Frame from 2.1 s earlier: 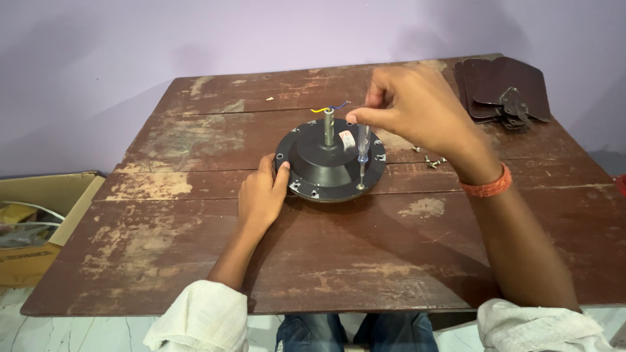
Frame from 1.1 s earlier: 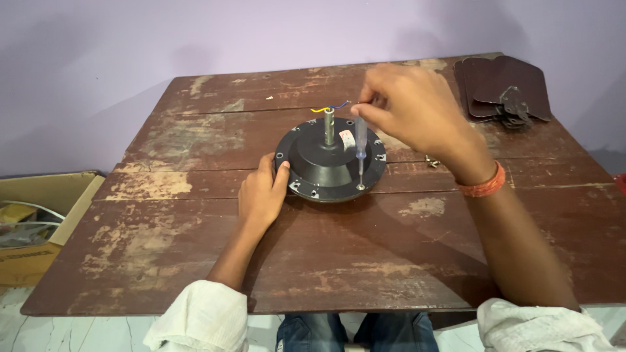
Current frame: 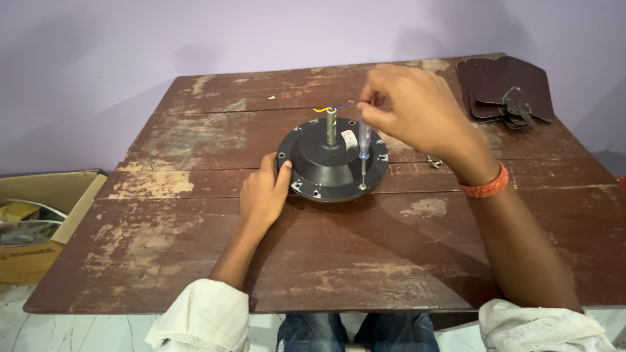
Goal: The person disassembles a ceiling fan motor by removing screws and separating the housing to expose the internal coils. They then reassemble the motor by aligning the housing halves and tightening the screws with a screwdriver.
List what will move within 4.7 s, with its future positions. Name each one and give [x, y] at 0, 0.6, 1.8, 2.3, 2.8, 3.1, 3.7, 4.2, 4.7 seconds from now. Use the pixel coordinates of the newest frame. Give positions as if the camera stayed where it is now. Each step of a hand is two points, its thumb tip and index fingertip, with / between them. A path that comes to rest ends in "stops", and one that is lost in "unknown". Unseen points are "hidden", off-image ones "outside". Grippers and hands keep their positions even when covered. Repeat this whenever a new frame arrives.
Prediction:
small silver screw: [363, 187] [362, 186] [362, 186] [363, 186] [363, 186] [361, 186] [363, 185] [363, 185] [384, 148]
right hand: [366, 107]/[373, 105] [361, 110]/[368, 107] [357, 109]/[368, 106] [359, 105]/[368, 102] [353, 112]/[367, 104] [371, 102]/[367, 99] [363, 103]/[366, 101] [358, 107]/[362, 98] [359, 108]/[371, 101]

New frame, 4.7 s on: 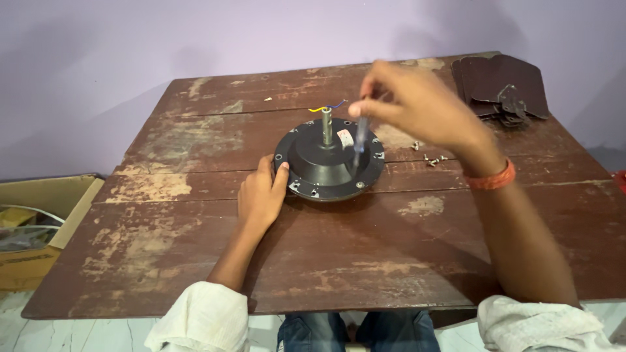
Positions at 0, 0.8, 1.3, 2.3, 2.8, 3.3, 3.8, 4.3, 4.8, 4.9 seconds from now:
clear screwdriver with red cap: [361, 139] hidden hidden [428, 132] [379, 162] [365, 177] [379, 153] [371, 158] [352, 156] [355, 152]
small silver screw: hidden hidden [426, 157] [412, 143] [350, 177] [345, 190] stops
left hand: [284, 165]/[274, 158] [277, 155]/[268, 170] [283, 161]/[270, 165] [283, 161]/[263, 146] [280, 161]/[270, 160] stops
right hand: [355, 109]/[367, 102] [432, 114]/[436, 122] [429, 157]/[436, 152] [414, 140]/[412, 139] [356, 174]/[351, 174] [343, 185]/[347, 181] [386, 140]/[392, 117] [377, 147]/[384, 131] [349, 124]/[343, 102] [346, 121]/[345, 109]

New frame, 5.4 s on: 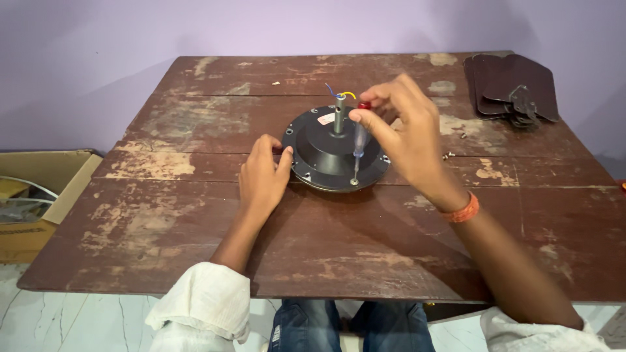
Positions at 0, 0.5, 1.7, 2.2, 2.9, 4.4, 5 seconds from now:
clear screwdriver with red cap: [360, 141] [368, 138] [368, 144] [364, 143] [360, 143] [366, 141] [373, 141]
small silver screw: [354, 182] [353, 181] [351, 182] [352, 184] [350, 183] [348, 183] [382, 162]
right hand: [352, 113]/[363, 99] [365, 106]/[380, 99] [358, 116]/[370, 103] [356, 120]/[361, 100] [351, 118]/[354, 98] [362, 106]/[367, 98] [373, 103]/[375, 93]

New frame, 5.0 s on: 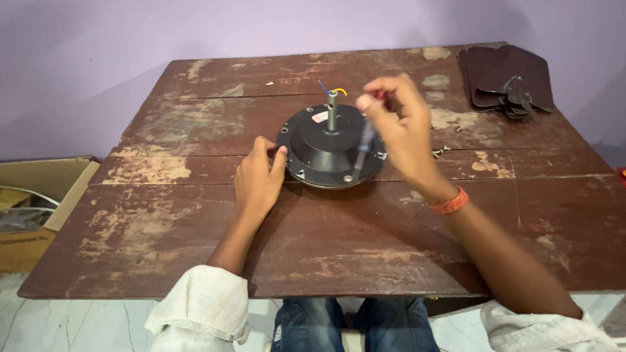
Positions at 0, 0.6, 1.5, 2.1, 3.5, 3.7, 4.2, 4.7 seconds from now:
clear screwdriver with red cap: [366, 140] [412, 139] [461, 137] [449, 145] hidden hidden hidden [347, 153]
small silver screw: hidden [436, 157] [436, 157] [436, 164] [322, 175] [325, 176] stops
left hand: [282, 150]/[271, 151] [292, 145]/[279, 168] [284, 150]/[272, 145] [284, 146]/[269, 138] [292, 145]/[277, 151] stops
right hand: [365, 102]/[367, 92] [450, 109]/[446, 111] [441, 164]/[434, 152] [438, 167]/[431, 163] [329, 172]/[319, 171] [331, 174]/[319, 173] [328, 175]/[319, 174] [354, 139]/[332, 123]

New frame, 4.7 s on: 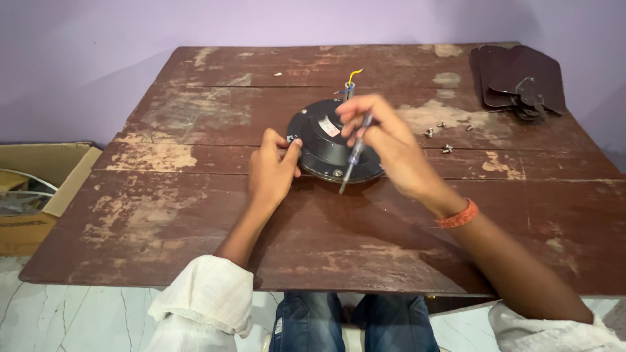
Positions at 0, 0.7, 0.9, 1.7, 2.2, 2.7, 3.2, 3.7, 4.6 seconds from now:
clear screwdriver with red cap: [357, 149] [357, 144] [356, 143] [344, 136] [349, 137] [348, 136] [351, 135] [344, 131] [344, 130]
left hand: [298, 141]/[286, 148] [301, 144]/[286, 148] [301, 144]/[285, 146] [295, 144]/[281, 136] [292, 142]/[290, 134] [294, 142]/[291, 136] [294, 142]/[290, 137] [295, 141]/[289, 145] [294, 141]/[286, 148]
right hand: [365, 134]/[344, 116] [367, 127]/[353, 118] [365, 126]/[350, 119] [355, 114]/[345, 97] [363, 109]/[359, 100] [361, 116]/[361, 106] [360, 104]/[361, 98] [335, 98]/[339, 91] [330, 102]/[339, 86]

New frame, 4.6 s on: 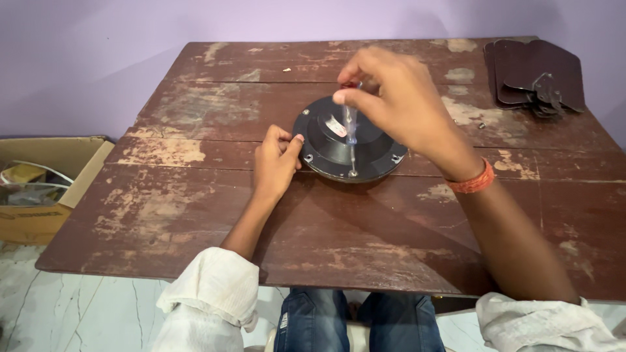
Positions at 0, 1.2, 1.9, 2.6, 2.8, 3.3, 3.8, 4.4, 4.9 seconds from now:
small silver screw: [353, 174] [346, 175] [346, 175] [348, 178] [349, 177] [343, 173] hidden hidden [340, 170]
left hand: [300, 136]/[292, 143] [298, 133]/[288, 139] [300, 135]/[292, 139] [299, 137]/[292, 141] [299, 138]/[293, 143] [313, 137]/[293, 129] [363, 183]/[371, 165] [360, 178]/[362, 169] [322, 134]/[311, 138]
right hand: [335, 97]/[345, 80] [347, 88]/[354, 81] [354, 99]/[351, 86] [347, 92]/[353, 86] [348, 98]/[358, 89] [347, 115]/[344, 108] [345, 113]/[343, 108] [342, 109]/[341, 104] [338, 117]/[337, 106]

